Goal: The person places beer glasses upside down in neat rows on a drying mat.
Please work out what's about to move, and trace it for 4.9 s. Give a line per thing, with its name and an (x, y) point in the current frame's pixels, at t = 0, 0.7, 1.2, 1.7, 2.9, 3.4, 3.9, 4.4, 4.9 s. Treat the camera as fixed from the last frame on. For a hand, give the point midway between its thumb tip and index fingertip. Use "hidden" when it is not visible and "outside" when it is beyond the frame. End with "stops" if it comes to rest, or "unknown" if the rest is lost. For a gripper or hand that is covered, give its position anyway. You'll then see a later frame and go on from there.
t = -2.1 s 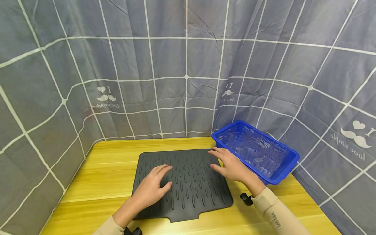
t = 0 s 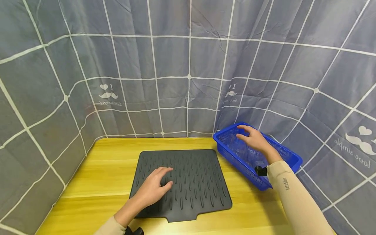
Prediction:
clear glass beer mug: (238, 144) (238, 144) (238, 144) (237, 142) (234, 137) (234, 134) (232, 133) (226, 136) (217, 148)
right hand: (235, 132) (235, 132) (233, 135) (232, 138) (234, 131) (237, 126) (238, 123) (235, 125) (228, 137)

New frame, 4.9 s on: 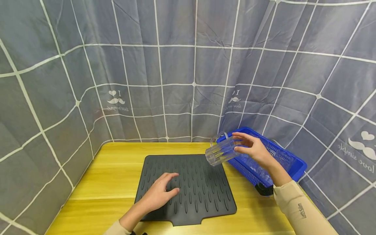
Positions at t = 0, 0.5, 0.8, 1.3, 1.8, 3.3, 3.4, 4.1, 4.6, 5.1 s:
clear glass beer mug: (222, 151) (218, 161) (213, 167) (206, 172) (204, 172) (196, 175) (195, 175) (191, 173) (184, 171) (177, 168)
left hand: (178, 181) (184, 182) (184, 182) (182, 181) (185, 177) (182, 174) (181, 173) (176, 170) (171, 165) (165, 160)
right hand: (232, 141) (231, 149) (227, 155) (219, 161) (217, 163) (209, 167) (209, 167) (208, 168) (208, 171) (209, 173)

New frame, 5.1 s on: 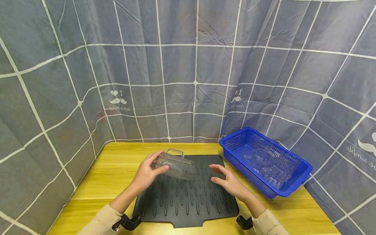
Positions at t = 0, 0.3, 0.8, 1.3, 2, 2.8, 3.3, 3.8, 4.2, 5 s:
clear glass beer mug: (176, 166) (171, 163) (164, 161) (160, 159) (157, 158) stops
left hand: (165, 158) (162, 156) (157, 153) (156, 150) (156, 148) (157, 147) (159, 147) (159, 147) stops

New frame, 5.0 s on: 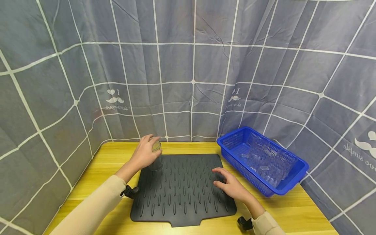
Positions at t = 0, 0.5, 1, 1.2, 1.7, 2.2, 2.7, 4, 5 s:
left hand: (158, 144) (163, 145) (168, 151) (169, 154) (173, 163) (177, 170) (177, 175) (178, 181) (178, 182)
right hand: (210, 176) (211, 176) (211, 176) (210, 175) (211, 175) (212, 174) (215, 169) (236, 146) (249, 145)

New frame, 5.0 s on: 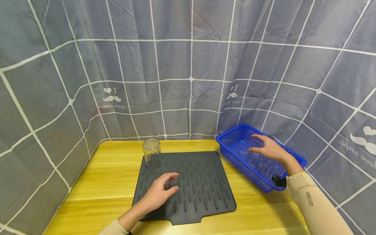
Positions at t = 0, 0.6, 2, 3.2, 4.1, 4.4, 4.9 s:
clear glass beer mug: (256, 153) (256, 153) (254, 152) (249, 145) (245, 142) (242, 143) (234, 148)
left hand: (177, 180) (178, 181) (180, 181) (183, 182) stops
right hand: (248, 142) (251, 146) (250, 149) (251, 136) (249, 131) (248, 133) (244, 139)

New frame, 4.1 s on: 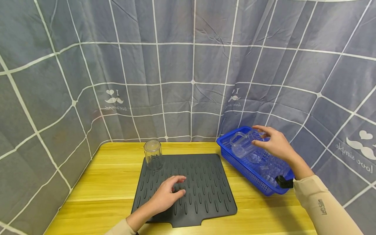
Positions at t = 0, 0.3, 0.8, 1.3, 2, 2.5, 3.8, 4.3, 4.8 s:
clear glass beer mug: (247, 144) (243, 145) (236, 150) (231, 159) (222, 170) (212, 173) (201, 177) (197, 175) (192, 170)
left hand: (185, 184) (186, 184) (187, 184) (192, 184) (196, 179) (193, 177) (186, 175) (184, 171) (180, 165)
right hand: (250, 134) (249, 135) (246, 141) (245, 150) (237, 161) (227, 165) (215, 170) stops

